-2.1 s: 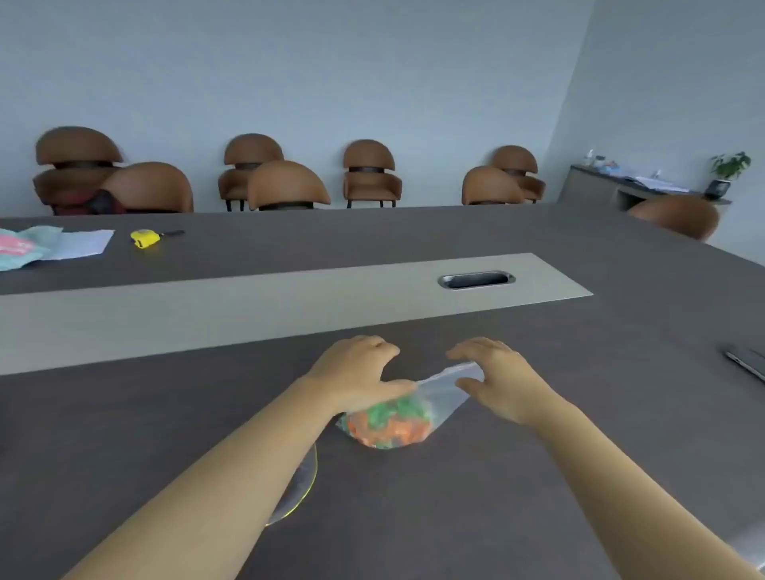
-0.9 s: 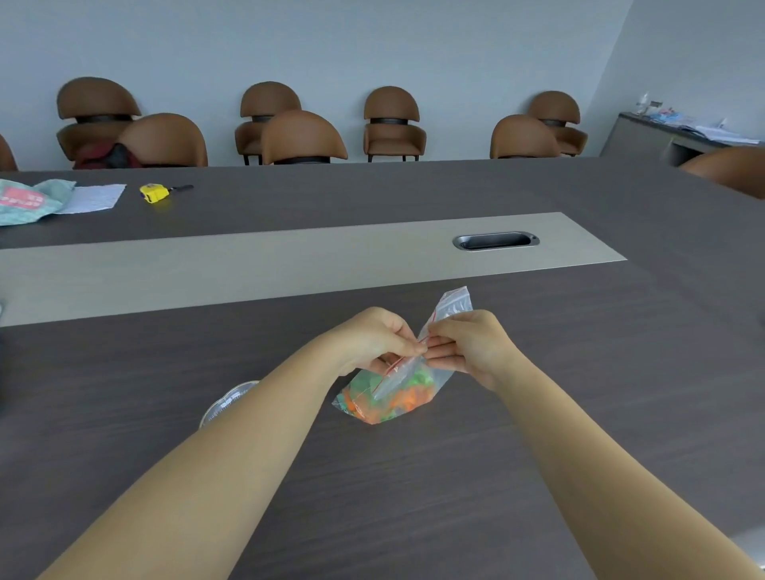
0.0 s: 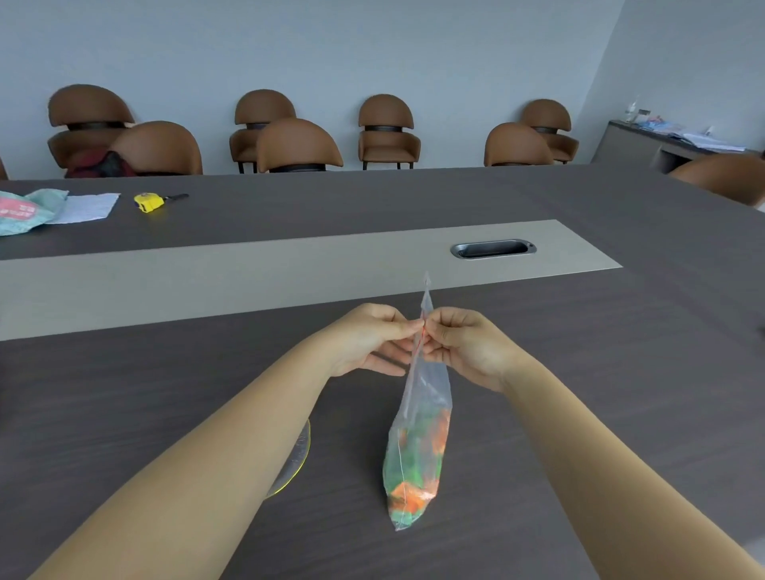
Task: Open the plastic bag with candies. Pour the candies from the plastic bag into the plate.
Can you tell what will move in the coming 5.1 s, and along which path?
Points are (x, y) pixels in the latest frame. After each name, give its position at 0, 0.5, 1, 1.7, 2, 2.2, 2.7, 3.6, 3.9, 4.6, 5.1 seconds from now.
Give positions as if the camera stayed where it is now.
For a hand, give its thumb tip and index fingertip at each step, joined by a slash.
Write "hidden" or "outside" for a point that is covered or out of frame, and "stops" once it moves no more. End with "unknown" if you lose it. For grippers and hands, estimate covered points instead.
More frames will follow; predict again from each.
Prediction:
clear plastic zip bag: (420, 413) (434, 428) (445, 434) (442, 425) (433, 398) (410, 375) (374, 347) (373, 363) (376, 360) (333, 403) (251, 489)
bunch of green and orange candies: (415, 466) (427, 474) (431, 472) (428, 467) (421, 461) (411, 439) (365, 408) (374, 421) (379, 417) (340, 480) (248, 564)
left hand: (424, 321)/(417, 338) (435, 353)/(437, 364) (452, 373)/(461, 381) (451, 347)/(457, 357) (393, 310)/(401, 315) (334, 295)/(344, 296) (352, 329)/(351, 319) (346, 350)/(344, 351) (365, 385)/(361, 381) (299, 397)/(302, 426) (214, 484)/(209, 513)
right hand: (418, 325)/(416, 336) (431, 362)/(431, 368) (452, 371)/(459, 381) (472, 345)/(470, 354) (487, 325)/(487, 330) (487, 309)/(485, 314) (421, 305)/(415, 310) (399, 356)/(400, 361) (419, 347)/(429, 362) (391, 355)/(401, 377) (310, 435)/(314, 453)

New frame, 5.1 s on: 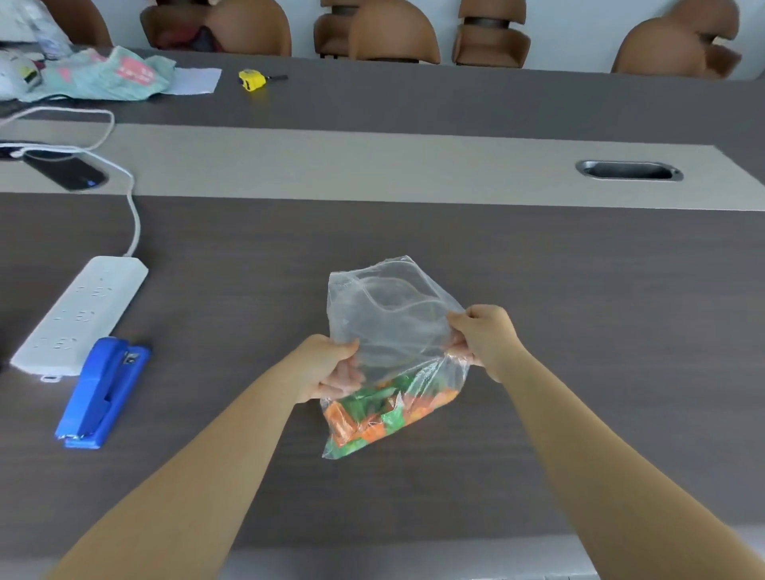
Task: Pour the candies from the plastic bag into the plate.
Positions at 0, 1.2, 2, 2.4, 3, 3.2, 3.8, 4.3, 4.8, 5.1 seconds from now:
clear plastic zip bag: (392, 353) (391, 353) (374, 358) (376, 348) (376, 327) (378, 320) (378, 301) (377, 285) (381, 283) (383, 294)
bunch of green and orange candies: (387, 413) (390, 405) (396, 396) (403, 374) (401, 336) (393, 328) (388, 326) (380, 317) (379, 320) (382, 325)
left hand: (360, 341)/(358, 364) (359, 395)/(362, 388) (347, 384)/(363, 398) (348, 367)/(369, 366) (352, 334)/(364, 326) (346, 313)/(358, 311) (334, 287)/(342, 292) (333, 261)/(336, 273) (354, 276)/(349, 276) (354, 297)/(353, 300)
right hand: (450, 316)/(461, 331) (422, 359)/(415, 367) (423, 384)/(407, 387) (430, 358)/(420, 366) (429, 330)/(424, 333) (428, 326)/(441, 333) (437, 282)/(434, 303) (442, 263)/(447, 282) (428, 276)/(428, 275) (433, 289)/(426, 289)

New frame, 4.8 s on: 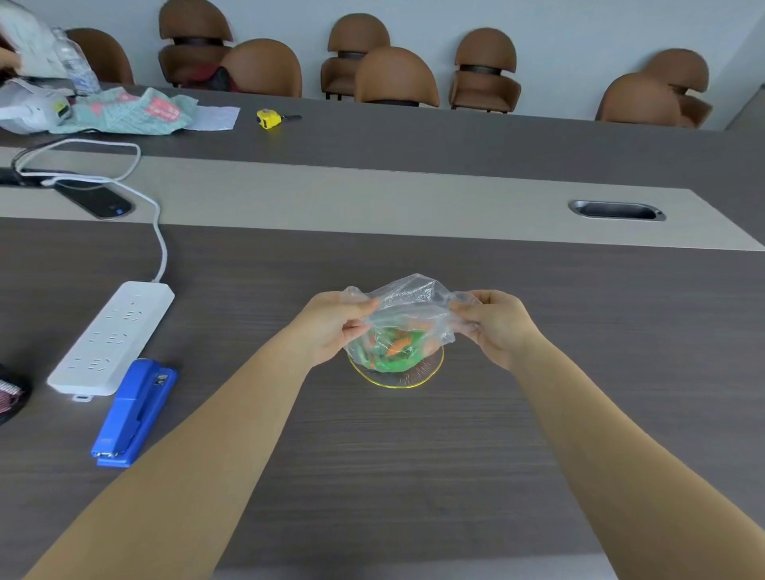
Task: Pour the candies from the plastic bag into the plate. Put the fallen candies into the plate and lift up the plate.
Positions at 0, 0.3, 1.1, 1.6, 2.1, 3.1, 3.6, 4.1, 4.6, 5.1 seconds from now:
clear plastic zip bag: (404, 313) (404, 323) (404, 316) (408, 314) (412, 298) (415, 276) (521, 272) (549, 366) stops
left hand: (379, 307)/(377, 307) (378, 325)/(377, 328) (381, 300)/(376, 300) (384, 290)/(372, 294) (386, 269)/(379, 272) (396, 244)/(385, 232) (472, 252)/(478, 253) (530, 417)/(525, 377) (510, 439)/(495, 387) (375, 484)/(348, 430)
right hand: (445, 308)/(445, 307) (449, 319)/(443, 319) (447, 300)/(459, 299) (454, 292)/(470, 290) (457, 281)/(467, 273) (470, 250)/(482, 246) (573, 276)/(578, 265) (612, 418)/(582, 398) (573, 397)/(574, 368) (428, 419)/(422, 395)

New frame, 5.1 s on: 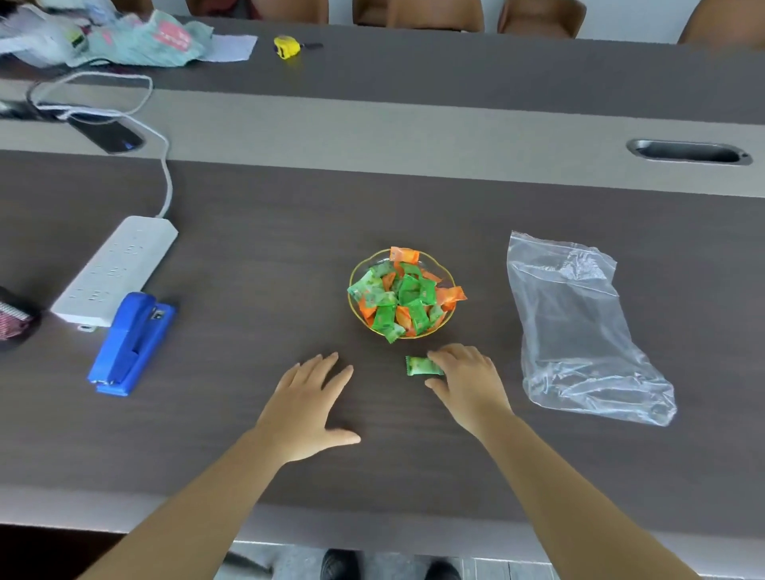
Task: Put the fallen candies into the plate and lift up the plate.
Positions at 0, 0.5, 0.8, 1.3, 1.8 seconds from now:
gold-rimmed glass plate: (403, 295) (403, 295) (403, 295) (401, 282) (404, 201)
bunch of green and orange candies: (403, 297) (403, 297) (403, 297) (401, 283) (405, 203)
green wrapped candy: (423, 366) (430, 288) (414, 290) (411, 282) (411, 200)
left hand: (367, 434)/(347, 378) (349, 351)/(336, 308) (362, 318)/(346, 285) (394, 321)/(346, 254) (402, 227)/(360, 193)
right hand: (432, 373)/(430, 347) (437, 294)/(434, 288) (433, 287)/(449, 263) (445, 272)/(436, 278) (440, 193)/(433, 197)

